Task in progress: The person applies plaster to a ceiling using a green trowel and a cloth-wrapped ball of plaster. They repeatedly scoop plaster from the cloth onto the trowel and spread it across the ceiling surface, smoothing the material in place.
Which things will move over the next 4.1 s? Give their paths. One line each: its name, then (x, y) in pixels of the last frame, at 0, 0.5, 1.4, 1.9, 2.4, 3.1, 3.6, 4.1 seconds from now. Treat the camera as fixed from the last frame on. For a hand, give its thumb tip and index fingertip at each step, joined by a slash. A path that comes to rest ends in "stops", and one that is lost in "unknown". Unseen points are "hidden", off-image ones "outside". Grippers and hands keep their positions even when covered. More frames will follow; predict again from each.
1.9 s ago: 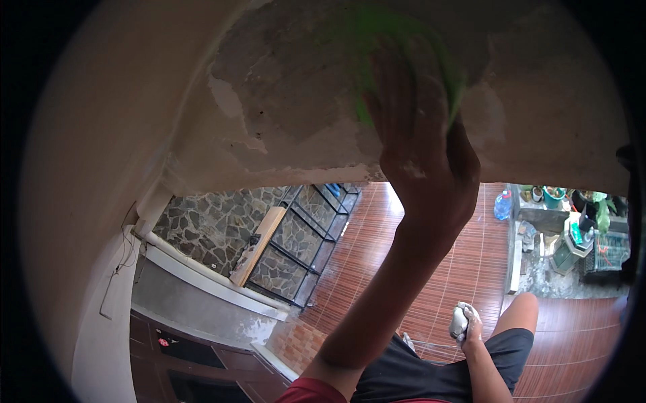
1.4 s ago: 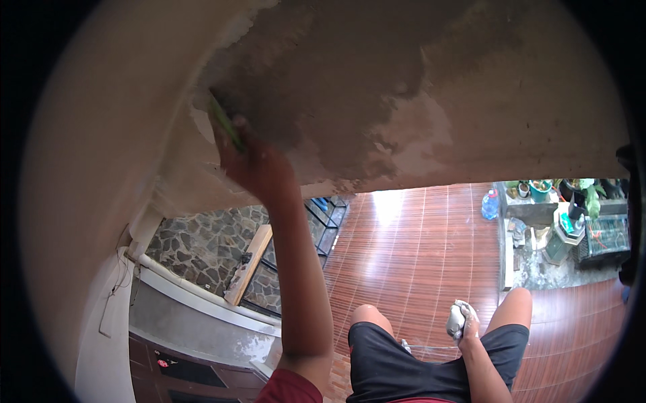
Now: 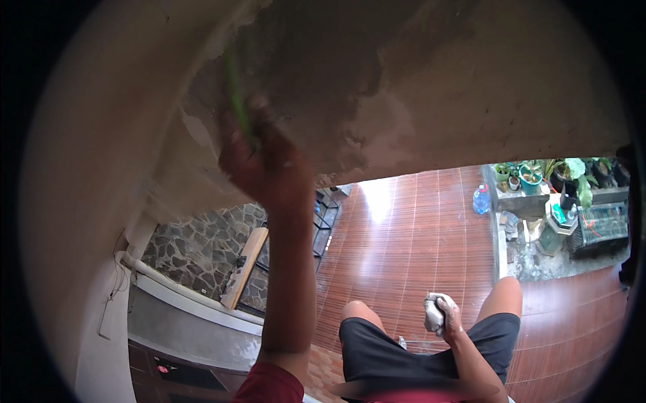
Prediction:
green plastic trowel: (238, 101) (274, 65) (291, 117) (233, 177) (325, 145) (346, 136) (241, 150) (239, 194)
left hand: (259, 103)/(238, 85) (300, 76)/(267, 57) (318, 132)/(286, 116) (245, 170)/(222, 158) (333, 186)/(315, 156) (358, 174)/(349, 144) (259, 151)/(236, 140) (255, 190)/(232, 178)
right hand: (439, 300)/(433, 297) (449, 295)/(429, 303) stops

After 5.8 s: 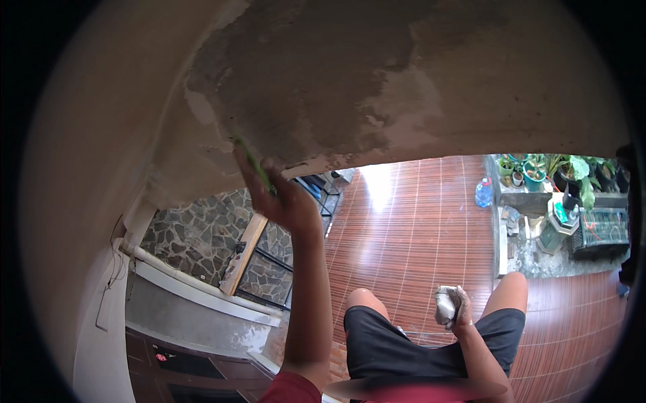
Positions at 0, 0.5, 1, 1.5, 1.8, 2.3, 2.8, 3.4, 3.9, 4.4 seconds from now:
green plastic trowel: (255, 166) (405, 123) (325, 113) (270, 163) (387, 125) (277, 116) (350, 195) (353, 143) (253, 182) (294, 117)
left hand: (274, 163)/(249, 146) (410, 171)/(415, 135) (366, 128)/(327, 106) (286, 156)/(262, 136) (401, 169)/(405, 132) (293, 149)/(275, 121) (361, 231)/(358, 201) (379, 174)/(371, 142) (223, 208)/(224, 190) (325, 135)/(290, 112)

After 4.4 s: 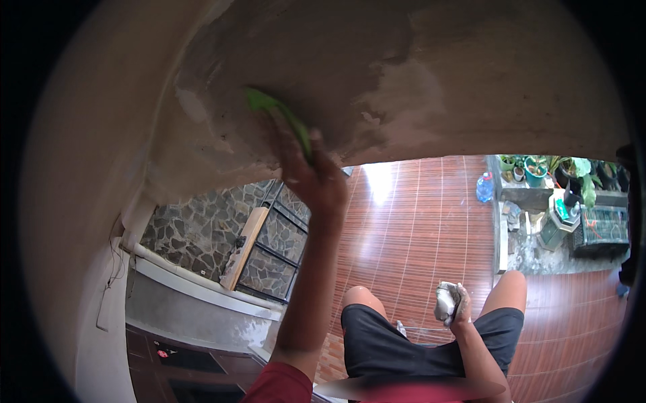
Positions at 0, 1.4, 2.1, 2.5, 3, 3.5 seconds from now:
green plastic trowel: (281, 116) (226, 137) (218, 188) (345, 279) (390, 322) (391, 334)
wrapped ball of plaster: (447, 302) (448, 302) (449, 303) (451, 312) (450, 332) (440, 340)
left hand: (313, 134)/(277, 110) (244, 132)/(217, 124) (191, 216)/(194, 195) (305, 286)/(316, 270) (356, 318)/(375, 309) (362, 321)/(382, 315)
right hand: (461, 284)/(443, 284) (458, 282)/(443, 285) (461, 284)/(445, 286) (458, 301)/(448, 293) (436, 345)/(446, 316) (426, 354)/(433, 326)

